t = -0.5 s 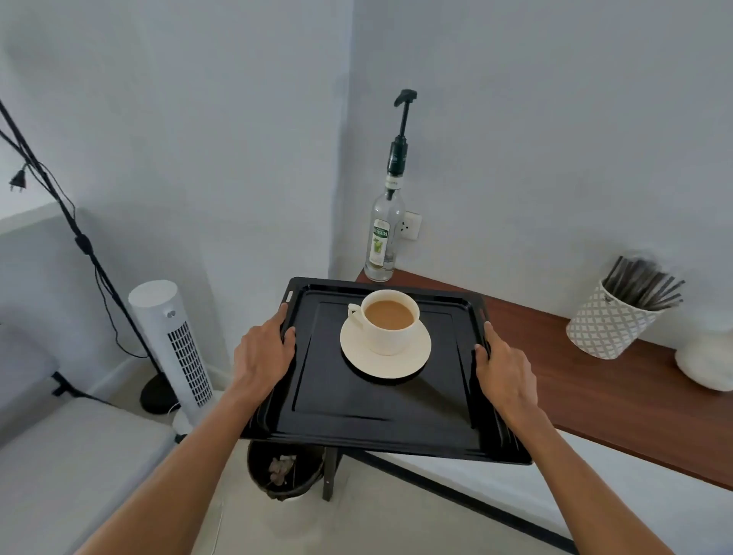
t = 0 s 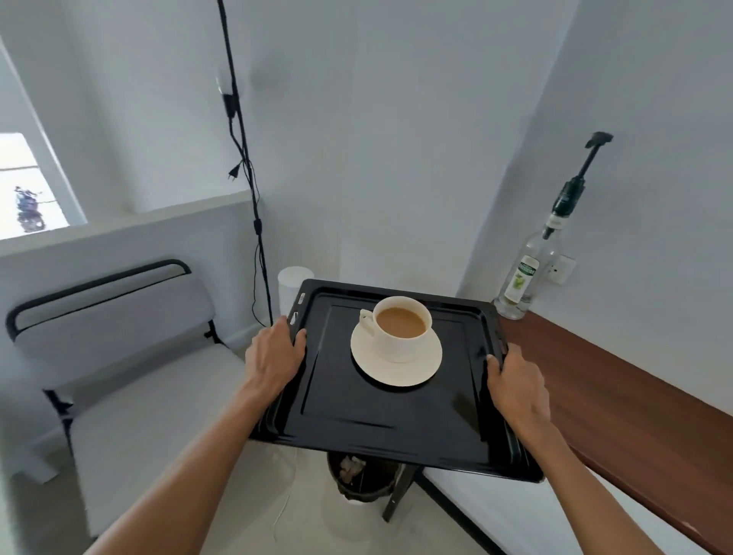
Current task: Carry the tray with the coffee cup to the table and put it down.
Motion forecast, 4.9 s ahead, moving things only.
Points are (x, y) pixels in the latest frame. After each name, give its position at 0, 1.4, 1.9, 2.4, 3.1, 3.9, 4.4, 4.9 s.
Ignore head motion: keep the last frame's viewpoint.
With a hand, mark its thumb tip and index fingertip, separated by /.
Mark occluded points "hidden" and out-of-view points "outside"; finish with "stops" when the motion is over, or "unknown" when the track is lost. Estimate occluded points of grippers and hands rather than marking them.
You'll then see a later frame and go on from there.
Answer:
black tray with coffee cup and saucer: (395, 375) outside outside outside outside outside outside outside
left hand: (301, 329)/(288, 332) outside outside outside outside outside outside outside
right hand: (494, 356)/(505, 360) (98, 347)/(115, 337) outside outside outside outside outside outside

